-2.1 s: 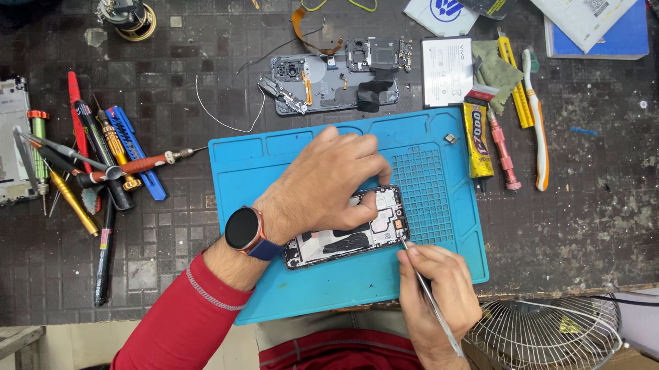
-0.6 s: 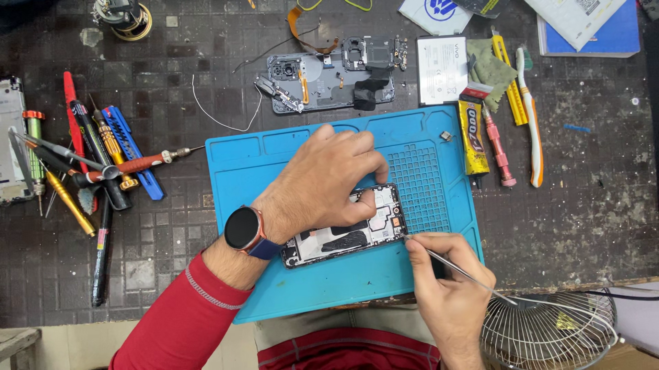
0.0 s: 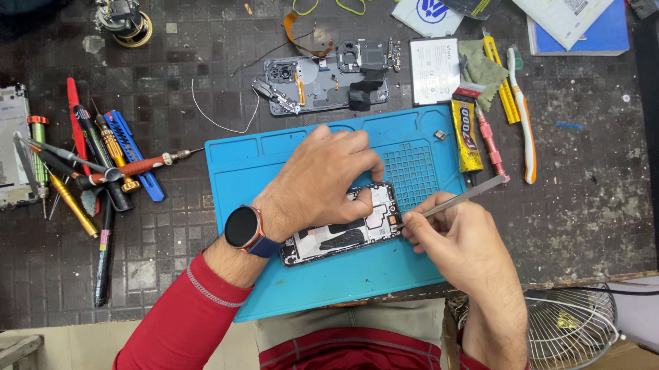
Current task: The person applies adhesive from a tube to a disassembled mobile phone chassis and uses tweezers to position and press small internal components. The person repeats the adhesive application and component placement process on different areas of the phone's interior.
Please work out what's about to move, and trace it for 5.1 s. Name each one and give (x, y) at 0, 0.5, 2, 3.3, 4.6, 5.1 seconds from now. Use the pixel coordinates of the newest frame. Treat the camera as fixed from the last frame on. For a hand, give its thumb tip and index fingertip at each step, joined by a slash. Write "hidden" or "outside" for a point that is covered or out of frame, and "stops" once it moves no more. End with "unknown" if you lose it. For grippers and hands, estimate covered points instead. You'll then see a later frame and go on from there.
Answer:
metal tweezers: (456, 200) (463, 210) (511, 221) hidden (534, 167) (534, 167)
yellow T-7000 adhesive tube: (466, 128) (466, 128) (466, 128) (466, 128) (459, 214) (463, 218)
left hand: (364, 194)/(369, 180) (363, 195)/(369, 181) (363, 185)/(373, 178) (370, 168)/(378, 160) (364, 173)/(374, 165) (364, 173)/(374, 165)
right hand: (408, 216)/(410, 229) (415, 215)/(416, 221) (513, 220)/(474, 236) (453, 174)/(494, 140) (430, 227)/(437, 207) (433, 227)/(442, 213)

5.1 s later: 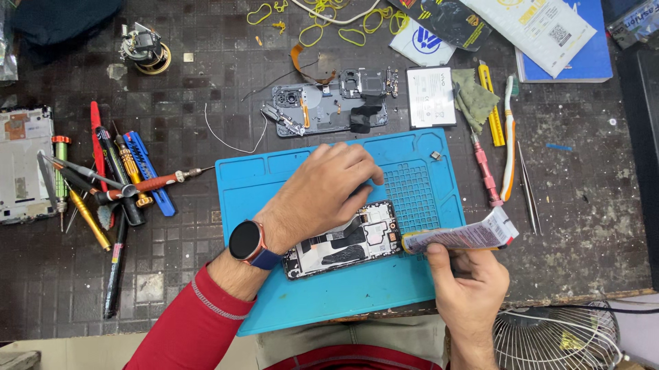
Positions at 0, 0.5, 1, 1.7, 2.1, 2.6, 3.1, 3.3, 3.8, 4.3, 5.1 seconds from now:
yellow T-7000 adhesive tube: (461, 235) (459, 242) (459, 244) (459, 245) (473, 235) (488, 244) (507, 227) (503, 220) (498, 228) (468, 240) (455, 246)
left hand: (365, 191)/(374, 183) (365, 190)/(374, 183) (365, 191)/(374, 184) (365, 191)/(373, 184) (365, 190)/(374, 184) (365, 191)/(375, 183) (365, 189)/(374, 183) (366, 189)/(373, 185) (352, 186)/(370, 185) (345, 189)/(371, 189) (346, 189)/(369, 189)
right hand: (433, 245)/(442, 231) (432, 247)/(437, 236) (431, 247)/(433, 235) (428, 246)/(431, 236) (443, 243)/(453, 228) (536, 241)/(484, 235) (537, 237)/(493, 225) (536, 228)/(505, 204) (512, 227)/(491, 212) (463, 230)/(447, 224) (446, 233)/(437, 225)

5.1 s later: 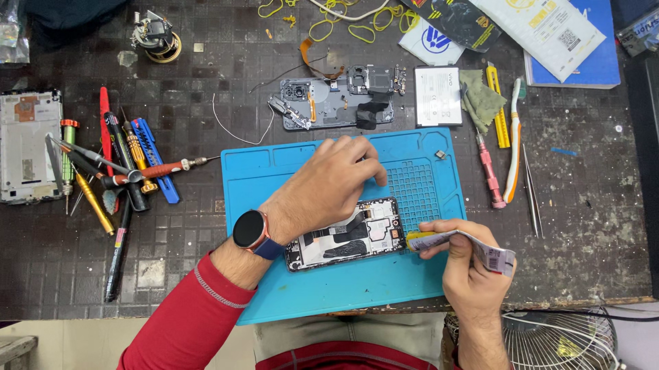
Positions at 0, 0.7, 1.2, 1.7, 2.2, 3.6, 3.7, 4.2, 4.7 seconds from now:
yellow T-7000 adhesive tube: (461, 243) (456, 241) (457, 242) (455, 244) (483, 246) (547, 153) (525, 122) (493, 114) (468, 121)
black adhesive tube cap: hidden hidden hidden hidden hidden (343, 149) (348, 148) (361, 146) (367, 149)
left hand: (354, 183)/(377, 183) (356, 182)/(375, 184) (356, 182)/(375, 184) (355, 182)/(375, 183) (350, 184)/(376, 182) (360, 144)/(376, 136) (360, 145)/(378, 145) (362, 155)/(384, 150) (372, 153)/(383, 161)
right hand: (453, 229)/(443, 221) (449, 229)/(440, 220) (449, 229)/(439, 221) (450, 230)/(440, 221) (479, 236)/(471, 223) (529, 147)/(524, 131) (523, 116)/(504, 108) (473, 114)/(452, 90) (462, 118)/(428, 110)

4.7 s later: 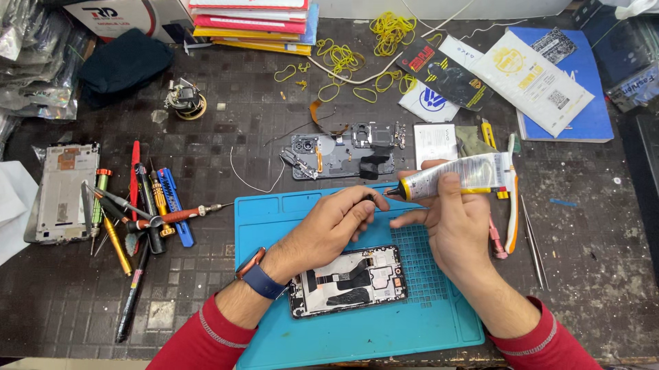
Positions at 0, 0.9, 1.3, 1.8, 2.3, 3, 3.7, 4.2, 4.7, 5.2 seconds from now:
yellow T-7000 adhesive tube: (456, 177) (445, 177) (452, 184) (436, 202) (330, 99) (228, 118) (220, 151) stops
black adhesive tube cap: (367, 199) (367, 202) (370, 205) (367, 216) (319, 186) (254, 146) (197, 191) stops
small square earpiece speaker: (437, 202) (437, 202) (437, 202) (437, 202) (437, 202) (409, 239) (401, 272) (398, 282) stops
left hand: (371, 203)/(383, 210) (370, 205)/(381, 215) (373, 211)/(382, 214) (379, 230)/(388, 205) (318, 153)/(331, 152) (248, 131)/(265, 134) (265, 150)/(290, 145) (286, 159)/(309, 159) (291, 163)/(315, 162) (298, 165)/(319, 166)
right hand: (452, 173)/(423, 164) (439, 172)/(411, 168) (434, 182)/(416, 174) (398, 209)/(395, 189) (452, 193)/(452, 173) (416, 246)/(408, 232) (408, 277)/(411, 262) (400, 291)/(407, 276) stops

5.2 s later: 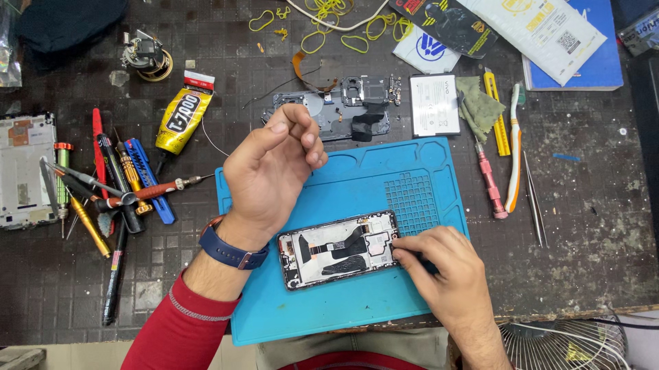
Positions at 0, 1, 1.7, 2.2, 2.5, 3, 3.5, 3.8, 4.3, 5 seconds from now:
metal tweezers: (534, 199) (534, 199) (534, 199) (534, 199) (534, 199) (534, 199) (551, 213) (569, 230) (434, 264) (416, 268)
left hand: (276, 124)/(302, 125) (382, 255)/(390, 241) (400, 255)/(402, 235) (402, 253)/(400, 234) (399, 252)/(400, 226) (395, 245)/(398, 226) (394, 243)/(397, 225) (385, 239)/(397, 224) (380, 237)/(398, 219) (380, 238)/(395, 220)
right hand: (398, 253)/(401, 242) (434, 244)/(432, 235) (432, 244)/(428, 237) (430, 246)/(428, 236) (436, 245)/(434, 236) (529, 220)/(554, 206) (553, 233)/(554, 223) (570, 254)/(576, 243) (442, 274)/(430, 246) (417, 276)/(395, 241)

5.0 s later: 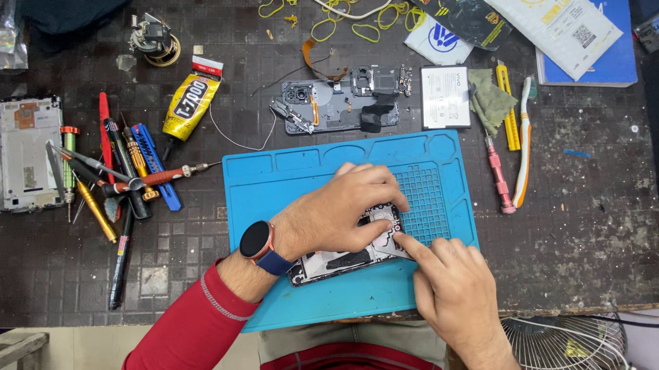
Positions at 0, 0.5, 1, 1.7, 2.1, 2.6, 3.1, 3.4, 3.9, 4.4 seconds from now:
metal tweezers: (422, 261) (459, 269) (456, 266) (474, 297) (460, 326) (472, 323) (457, 321) (460, 319) (459, 311) (472, 260)
open phone chassis with black flex cable: (347, 245) (350, 243) (350, 242) (364, 256) (377, 270) (377, 268) (376, 269) (377, 267) (377, 266) (376, 230)
left hand: (385, 230)/(401, 212) (389, 250)/(401, 201) (382, 259)/(393, 199) (376, 301)/(427, 229) (368, 314)/(438, 246) (368, 314)/(436, 249) (368, 314)/(434, 249) (367, 311)/(432, 249) (374, 312)/(432, 243) (404, 270)/(431, 181)
right hand: (421, 269)/(401, 233) (441, 262)/(436, 237) (436, 260)/(437, 237) (426, 273)/(447, 253) (411, 301)/(414, 275) (411, 293)/(422, 282) (405, 292)/(421, 281) (410, 290)/(418, 278) (415, 281)/(422, 277) (443, 254)/(458, 232)

